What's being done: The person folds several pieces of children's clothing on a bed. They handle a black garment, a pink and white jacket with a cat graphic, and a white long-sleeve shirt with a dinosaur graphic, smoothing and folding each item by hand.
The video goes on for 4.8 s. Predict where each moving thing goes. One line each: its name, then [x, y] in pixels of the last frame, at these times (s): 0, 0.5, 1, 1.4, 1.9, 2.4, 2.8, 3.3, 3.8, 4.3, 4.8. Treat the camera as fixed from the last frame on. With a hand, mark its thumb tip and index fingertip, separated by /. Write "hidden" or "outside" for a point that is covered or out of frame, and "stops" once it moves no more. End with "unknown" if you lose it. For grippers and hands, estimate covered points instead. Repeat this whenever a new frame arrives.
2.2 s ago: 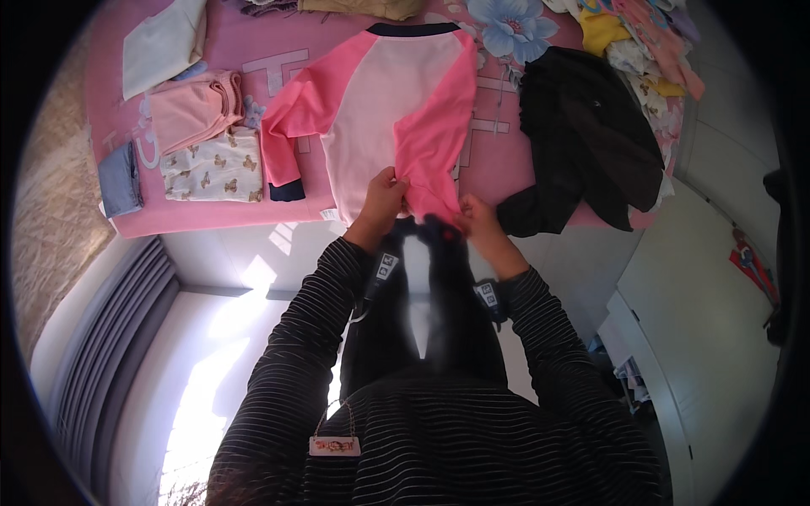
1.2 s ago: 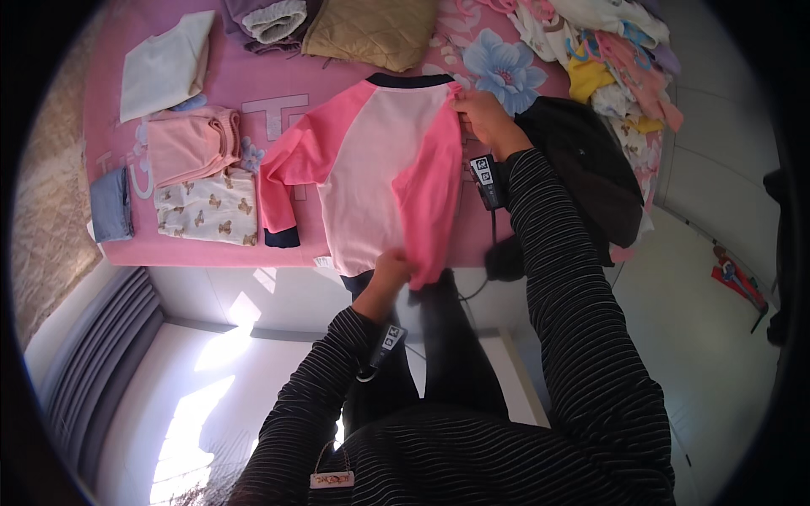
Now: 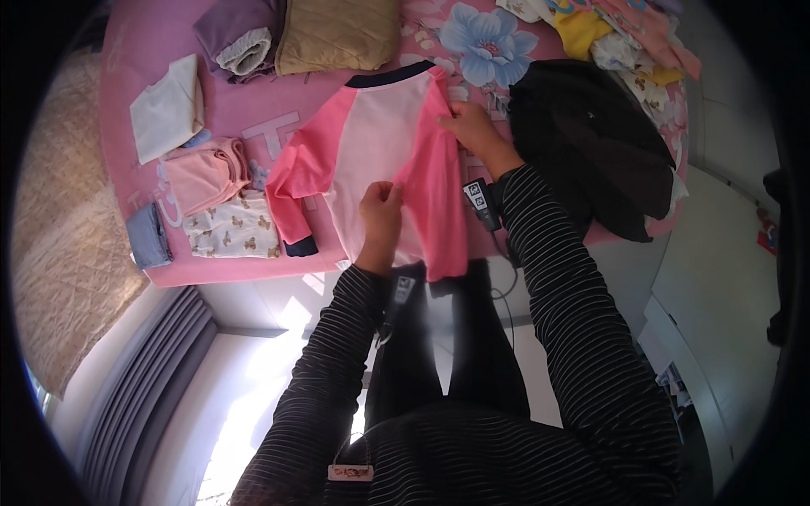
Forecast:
pink and white jacket with navy trim: [395, 164] [394, 160] [397, 171] [400, 169] [392, 162] [392, 162] [400, 158] [391, 156] [392, 157] [382, 168] [392, 181]
left hand: [396, 184]/[395, 190] [396, 167]/[393, 164] [422, 139]/[445, 116] [410, 131]/[422, 104] [405, 209]/[400, 210] [392, 206]/[396, 209] [436, 188]/[450, 172] [439, 185]/[451, 152] [429, 188]/[431, 156] [316, 236]/[303, 231] [381, 250]/[361, 235]
right hand: [437, 119]/[437, 114] [437, 135]/[435, 123] [436, 223]/[442, 218] [443, 252]/[449, 247] [439, 271]/[451, 262] [455, 265]/[457, 262] [432, 245]/[435, 227] [447, 262]/[445, 255] [457, 257]/[458, 254] [296, 223]/[311, 198] [432, 155]/[423, 154]

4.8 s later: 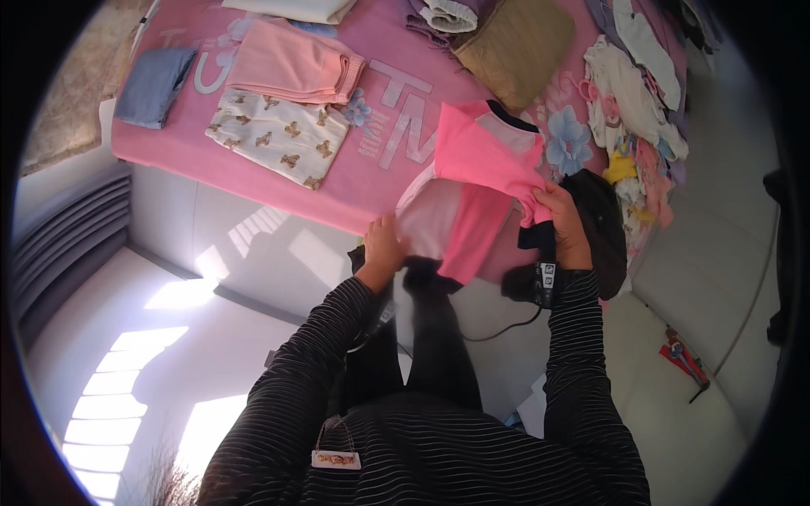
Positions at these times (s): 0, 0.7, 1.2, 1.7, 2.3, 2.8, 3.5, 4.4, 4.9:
left hand: [404, 236]/[394, 215] [442, 183]/[452, 175] [467, 156]/[472, 125] [445, 175]/[456, 147] [449, 212]/[452, 189] [479, 117]/[471, 128] [465, 135]/[465, 136] [465, 149]/[455, 150] [424, 204]/[423, 206]
right hand: [532, 190]/[521, 185] [530, 223]/[543, 214] [538, 231]/[546, 227] [548, 239]/[543, 249] [559, 233]/[558, 241] [451, 304]/[454, 305] [463, 248]/[460, 247] [446, 225]/[444, 224] [451, 222]/[447, 219]

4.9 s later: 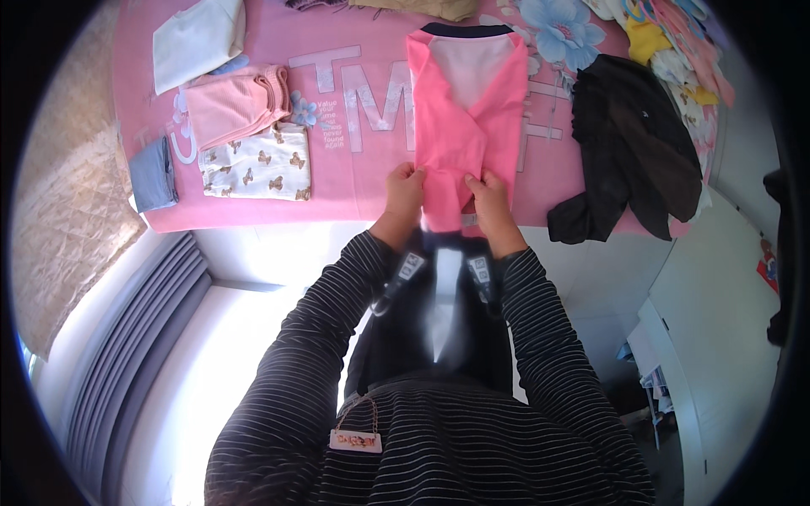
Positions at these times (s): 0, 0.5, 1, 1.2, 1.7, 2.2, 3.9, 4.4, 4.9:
left hand: [425, 165]/[427, 167] [435, 185]/[439, 176] [433, 175]/[431, 171] [430, 190]/[424, 189] [425, 206]/[424, 199] [427, 144]/[424, 140] [457, 90]/[444, 50] [436, 185]/[427, 151] [442, 240]/[444, 225]
right hand: [465, 172]/[462, 170] [470, 181]/[469, 180] [466, 209]/[472, 199] [462, 240]/[475, 219] [455, 246]/[459, 230] [445, 224]/[446, 211] [467, 166]/[458, 154] [509, 199]/[513, 194] [489, 228]/[485, 216]

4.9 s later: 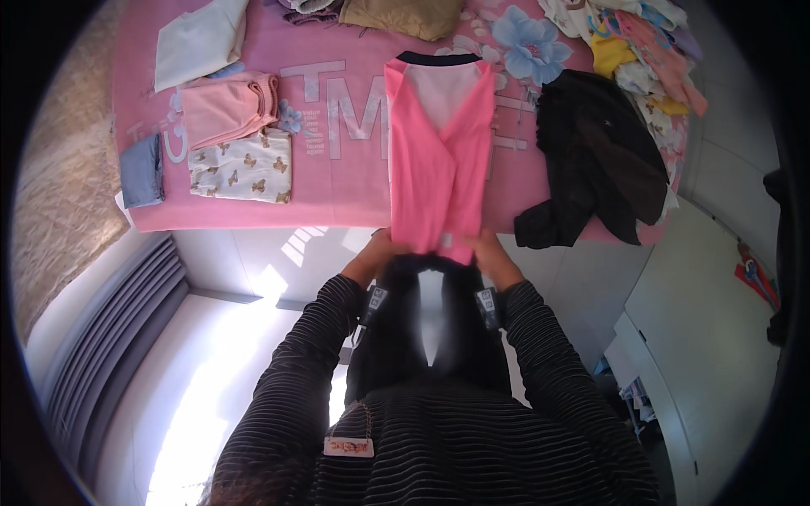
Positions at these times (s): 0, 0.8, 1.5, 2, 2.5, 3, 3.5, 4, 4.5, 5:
pink and white jacket with navy trim: [438, 152] [440, 135] [440, 142] [439, 138] [440, 139] [443, 140] [419, 133] [424, 127] [420, 133] [421, 138]
left hand: [412, 245]/[415, 233] [382, 95]/[395, 115] [412, 155]/[393, 136] [436, 115]/[430, 87] [437, 121]/[429, 92] [419, 124]/[412, 106] [384, 222]/[403, 197] [419, 193]/[422, 162] [377, 124]/[361, 119] [367, 103]/[371, 108]
right hand: [458, 235]/[455, 225] [507, 128]/[492, 133] [468, 123]/[484, 114] [443, 115]/[446, 87] [442, 121]/[447, 90] [474, 125]/[470, 94] [490, 226]/[483, 204] [525, 268]/[529, 256] [467, 121]/[476, 111] [460, 89]/[466, 93]

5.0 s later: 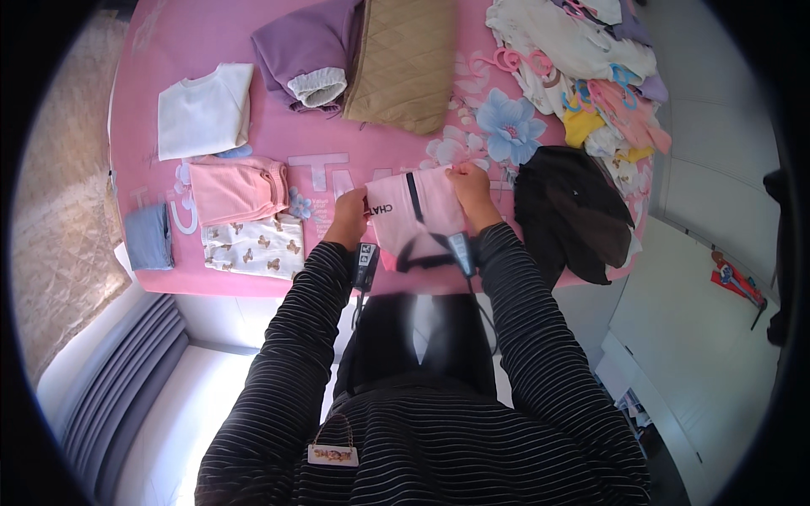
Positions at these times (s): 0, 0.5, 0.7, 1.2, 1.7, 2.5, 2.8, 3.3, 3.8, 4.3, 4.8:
pink and white jacket with navy trim: [415, 218] [418, 217] [420, 233] [471, 291] [525, 305] [594, 257] [568, 188] [463, 179] [461, 182] [496, 200] [482, 217]
white long-sleeve dinosaur shirt: [601, 9] [601, 9] [601, 9] [601, 9] [601, 9] [601, 9] [601, 9] [601, 9] outside hidden hidden
left hand: [367, 186]/[370, 191] [386, 212]/[377, 213] [396, 249]/[404, 249] [430, 291]/[439, 264] [501, 336]/[510, 304] [487, 312]/[484, 304] [436, 287]/[434, 282] [458, 195]/[447, 184] [463, 198]/[459, 188] [503, 189]/[471, 129] [636, 489]/[681, 439]
right hand: [448, 171]/[453, 172] [445, 197]/[450, 193] [444, 248]/[437, 242] [525, 334]/[505, 296] [531, 318]/[523, 301] [595, 261]/[599, 234] [568, 193]/[563, 174] [560, 146]/[555, 157] outside unknown

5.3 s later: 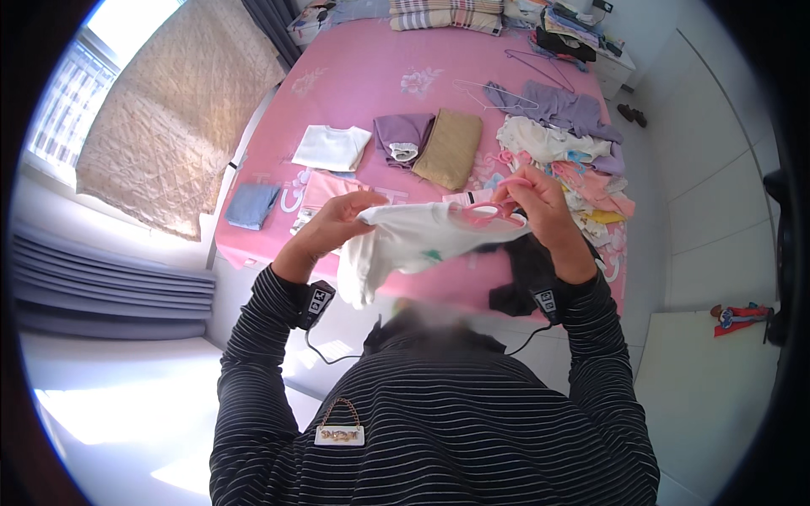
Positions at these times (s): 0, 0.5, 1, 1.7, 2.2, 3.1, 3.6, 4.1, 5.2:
white long-sleeve dinosaur shirt: [415, 240] [434, 248] [333, 230] [368, 209] [319, 232] [372, 282] [407, 234] [415, 249] [384, 215]
pink plastic hanger: [486, 210] [447, 218] [409, 249] [506, 219] [487, 183] [460, 136] stops
left hand: [376, 220]/[388, 201] [399, 207]/[404, 192] [340, 167]/[353, 165] [332, 186]/[345, 180] [312, 207]/[322, 203] [308, 293]/[315, 284] [346, 215]/[339, 212] [371, 281]/[358, 278] [334, 233]/[330, 219]
right hand: [511, 187]/[501, 188] [430, 197]/[425, 201] [371, 232]/[370, 234] [518, 183]/[514, 177] [392, 195]/[390, 150] [419, 302]/[417, 287] [480, 224]/[486, 216] [487, 277]/[495, 269] [453, 190]/[453, 175]

